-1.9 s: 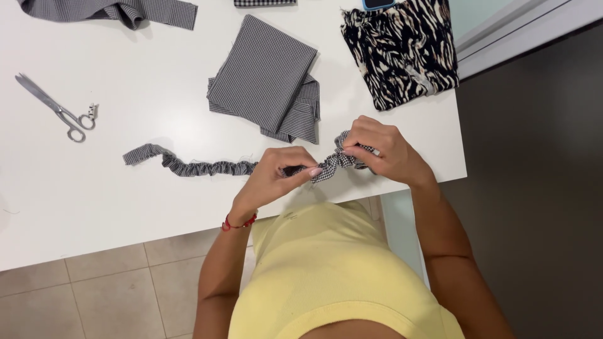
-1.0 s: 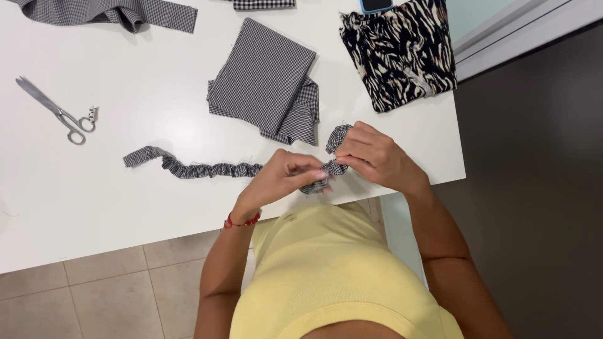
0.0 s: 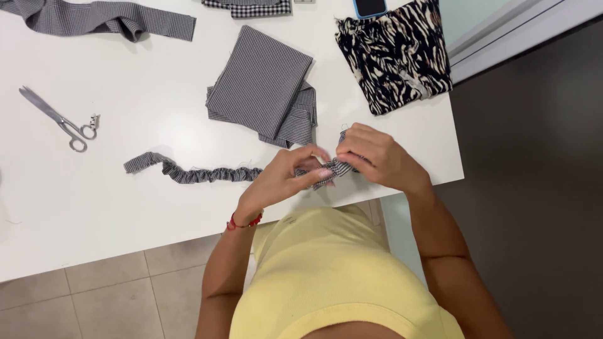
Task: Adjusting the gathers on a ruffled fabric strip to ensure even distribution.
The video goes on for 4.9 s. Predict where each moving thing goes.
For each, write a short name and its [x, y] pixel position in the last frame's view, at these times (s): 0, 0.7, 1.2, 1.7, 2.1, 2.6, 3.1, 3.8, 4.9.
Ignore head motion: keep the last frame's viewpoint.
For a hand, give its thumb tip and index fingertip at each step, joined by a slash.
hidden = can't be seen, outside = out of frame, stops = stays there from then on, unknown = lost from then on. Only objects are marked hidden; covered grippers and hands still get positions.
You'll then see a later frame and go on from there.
ruffled gingham fabric strip: [318, 179] [294, 182] [238, 226] [234, 187] [265, 169] [316, 173] [324, 172] [179, 88] [242, 128]
left hand: [329, 172]/[334, 171] [286, 186]/[296, 184] [255, 183]/[258, 182] [229, 194]/[225, 193] [263, 186]/[258, 174] [314, 172]/[314, 180] [324, 156]/[338, 156] [82, 78]/[118, 96] [222, 135]/[229, 146]
right hand: [336, 153]/[338, 158] [357, 146]/[360, 149] [343, 150]/[347, 152] [333, 166]/[339, 168] [326, 165]/[329, 165] [355, 166]/[354, 163] [370, 167]/[366, 158] [351, 184]/[348, 178] [376, 91]/[416, 49]

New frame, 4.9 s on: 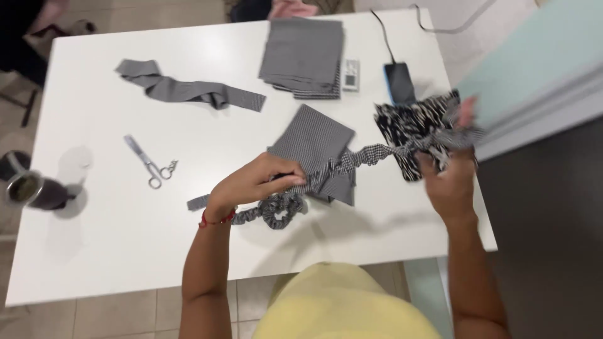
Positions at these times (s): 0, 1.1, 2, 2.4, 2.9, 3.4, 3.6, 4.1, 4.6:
ruffled gingham fabric strip: [311, 179] [318, 206] [346, 207] [346, 211] [321, 232] [309, 242] [313, 234] [329, 234] [335, 239]
left hand: [305, 180]/[306, 190] [319, 196]/[333, 197] [360, 204]/[365, 208] [358, 213]/[361, 214] [310, 238]/[316, 236] [304, 243]/[304, 239] [316, 231]/[318, 225] [338, 222]/[343, 227] [344, 233]/[342, 238]
right hand: [415, 158]/[448, 128] [359, 180]/[357, 179] [366, 194]/[367, 193] [367, 193]/[369, 189] [372, 213]/[375, 210] [360, 226]/[360, 223] [354, 227]/[356, 224] [362, 227]/[360, 227] [349, 229]/[351, 229]

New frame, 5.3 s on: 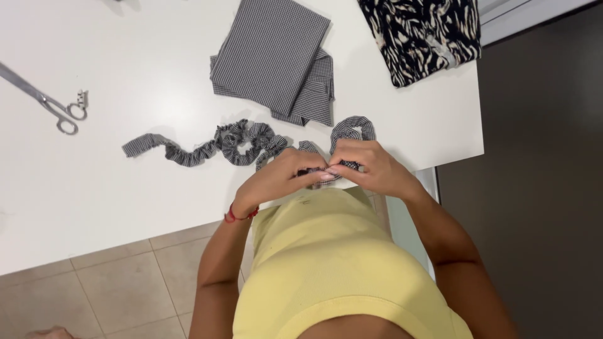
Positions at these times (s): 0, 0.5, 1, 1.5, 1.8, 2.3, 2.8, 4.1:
ruffled gingham fabric strip: [306, 171] [309, 159] [307, 172] [304, 176] [304, 177] [301, 177] [302, 174] outside
left hand: [330, 179]/[331, 182] [319, 180]/[315, 188] [319, 172]/[318, 181] [326, 175]/[324, 183] [323, 173]/[323, 180] [328, 181]/[322, 188] [326, 179]/[321, 186] unknown
right hand: [331, 169]/[335, 173] [337, 168]/[338, 171] [339, 167]/[339, 169] [332, 166]/[333, 169] [338, 164]/[337, 170] [338, 170]/[336, 171] [349, 162]/[347, 161] [260, 119]/[265, 105]

